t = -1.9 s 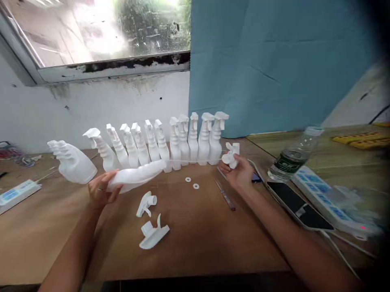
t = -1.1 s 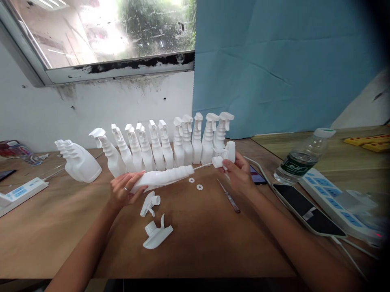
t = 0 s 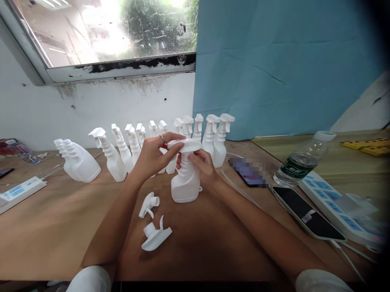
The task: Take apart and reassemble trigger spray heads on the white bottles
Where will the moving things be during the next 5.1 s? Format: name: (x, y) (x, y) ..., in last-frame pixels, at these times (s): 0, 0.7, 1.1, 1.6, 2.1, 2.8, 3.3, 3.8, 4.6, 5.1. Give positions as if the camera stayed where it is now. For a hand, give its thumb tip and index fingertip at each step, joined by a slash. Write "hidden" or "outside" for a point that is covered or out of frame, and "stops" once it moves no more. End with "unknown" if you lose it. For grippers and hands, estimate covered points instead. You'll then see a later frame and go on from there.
white plastic bottle: (185, 180) (185, 181) (185, 181) (184, 181) (184, 182) (187, 184) (186, 184) (75, 156) (102, 161) (104, 160)
white trigger spray head with tube: (186, 146) (185, 148) (185, 148) (184, 148) (185, 149) (185, 151) (194, 149) (29, 119) (87, 136) (89, 134)
left hand: (182, 144)/(183, 138) (182, 146)/(183, 143) (182, 147)/(184, 142) (182, 147)/(183, 143) (182, 148)/(182, 144) (179, 193)/(180, 176) (175, 192)/(176, 177) (85, 172)/(62, 164) (109, 169)/(98, 167) unknown
right hand: (189, 154)/(183, 155) (184, 160)/(185, 145) (185, 158)/(181, 155) (182, 161)/(184, 152) (183, 159)/(184, 152) (181, 166)/(174, 163) (183, 168)/(173, 161) (202, 180)/(194, 170) (201, 186)/(198, 188) (201, 188)/(198, 189)

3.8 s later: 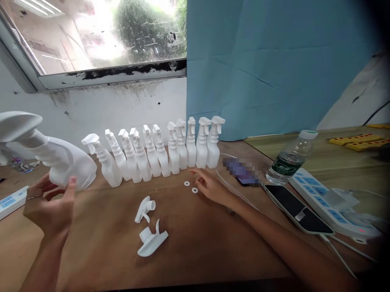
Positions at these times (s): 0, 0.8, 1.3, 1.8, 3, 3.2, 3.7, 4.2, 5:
white plastic bottle: (68, 163) (97, 167) (99, 166) stops
white trigger spray head with tube: (19, 130) (81, 143) (82, 141) stops
white trigger spray head: (144, 209) (144, 209) (144, 209) (144, 209) (174, 195) (175, 197) (174, 199) stops
small white ring gasket: (195, 190) (195, 190) (194, 190) (193, 190) (186, 188) (180, 191) hidden hidden hidden
left hand: (79, 179)/(55, 172) (104, 175)/(93, 174) unknown
right hand: (197, 181)/(189, 171) (197, 188)/(193, 189) (197, 189)/(194, 190) (196, 189)/(193, 190) (191, 189)/(190, 191) (190, 191)/(184, 191) (186, 200)/(180, 197) (181, 203)/(177, 202) (218, 176)/(218, 173)

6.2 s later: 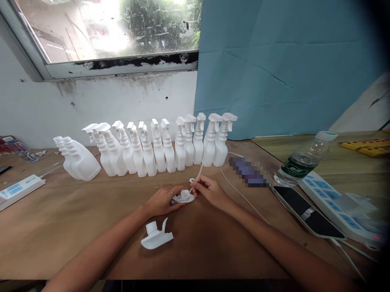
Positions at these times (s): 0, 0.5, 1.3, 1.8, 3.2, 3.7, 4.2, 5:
white trigger spray head: (184, 197) (184, 197) (182, 197) (180, 201) (194, 203) (228, 207) (224, 218) (217, 162)
white plastic bottle: (82, 161) (82, 161) (82, 161) (82, 161) (73, 157) (123, 162) (126, 163) (179, 177)
thin translucent dip tube: (200, 170) (199, 167) (178, 172) (174, 170) (212, 163) (191, 164) (182, 173) hidden
left hand: (183, 205)/(187, 190) (184, 205)/(187, 190) (185, 205)/(187, 192) (181, 208)/(181, 192) (81, 166)/(66, 169) (114, 170)/(106, 161) (118, 171)/(113, 162) (162, 187)/(163, 172)
right hand: (194, 182)/(195, 186) (189, 184)/(192, 190) (184, 191)/(189, 196) (194, 199)/(183, 201) (200, 196)/(195, 202) (218, 203)/(224, 197) (216, 210)/(217, 206) (208, 174)/(206, 163)

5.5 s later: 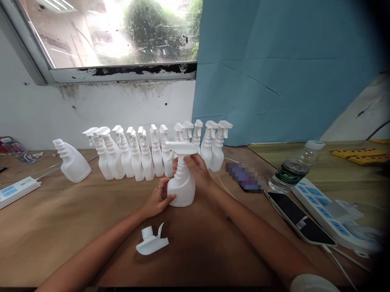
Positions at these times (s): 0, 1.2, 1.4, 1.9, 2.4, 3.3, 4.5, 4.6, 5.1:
white trigger spray head: (182, 149) (183, 151) (183, 151) (183, 150) (183, 151) (185, 152) (185, 154) (185, 154) (184, 158)
white plastic bottle: (182, 185) (183, 187) (182, 187) (182, 186) (181, 186) (182, 188) (184, 190) (184, 190) (183, 193)
left hand: (174, 194)/(173, 181) (173, 151)/(175, 149) (173, 150)/(175, 148) (173, 150)/(174, 148) (173, 150)/(174, 148) (175, 152)/(176, 149) unknown
right hand: (185, 158)/(181, 158) (178, 163)/(180, 155) (181, 162)/(180, 153) (182, 162)/(181, 153) (180, 161)/(182, 152) (177, 163)/(181, 156) (178, 171)/(175, 169) (178, 171)/(175, 169) (179, 176)/(173, 173)

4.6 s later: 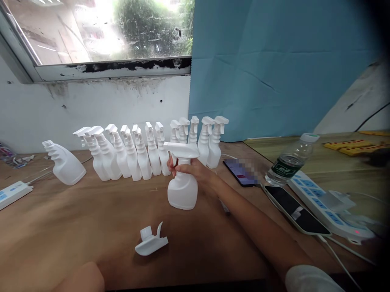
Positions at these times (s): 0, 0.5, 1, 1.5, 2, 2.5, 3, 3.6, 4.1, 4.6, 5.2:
white trigger spray head: (182, 152) (181, 156) (175, 153) (94, 162) (53, 143) (65, 138) stops
white trigger spray head: (151, 244) (151, 244) (151, 244) (151, 244) (151, 244) (151, 244) (158, 241) (186, 199) (183, 195) (181, 195) (178, 195)
white plastic bottle: (182, 189) (181, 192) (178, 193) (121, 196) (78, 169) (87, 165) stops
small white ring gasket: hidden hidden hidden hidden hidden hidden (185, 189) (193, 187) (193, 187) (184, 184) hidden
right hand: (176, 170)/(173, 167) (177, 174)/(171, 172) (171, 173)/(170, 168) (177, 190)/(171, 180) (188, 194)/(184, 190) (188, 194)/(184, 190) (189, 191)/(183, 191) (194, 188)/(192, 188) (195, 186)/(194, 188) (191, 187)/(183, 184) (184, 197)/(180, 193)

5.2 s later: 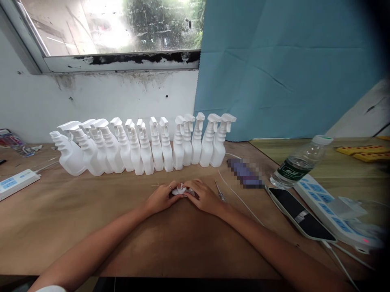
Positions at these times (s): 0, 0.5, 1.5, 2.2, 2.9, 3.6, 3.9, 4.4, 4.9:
thin translucent dip tube: (241, 199) (241, 199) (241, 199) (218, 171) (223, 199) (199, 166) (199, 166) (190, 163) (166, 172)
right hand: (186, 193)/(181, 189) (185, 194)/(181, 192) (187, 193)/(182, 193) (220, 178)/(216, 172) (204, 176)/(199, 169) (186, 185)/(186, 190) (186, 185)/(185, 190) (185, 186)/(187, 191) (181, 189)/(187, 194)

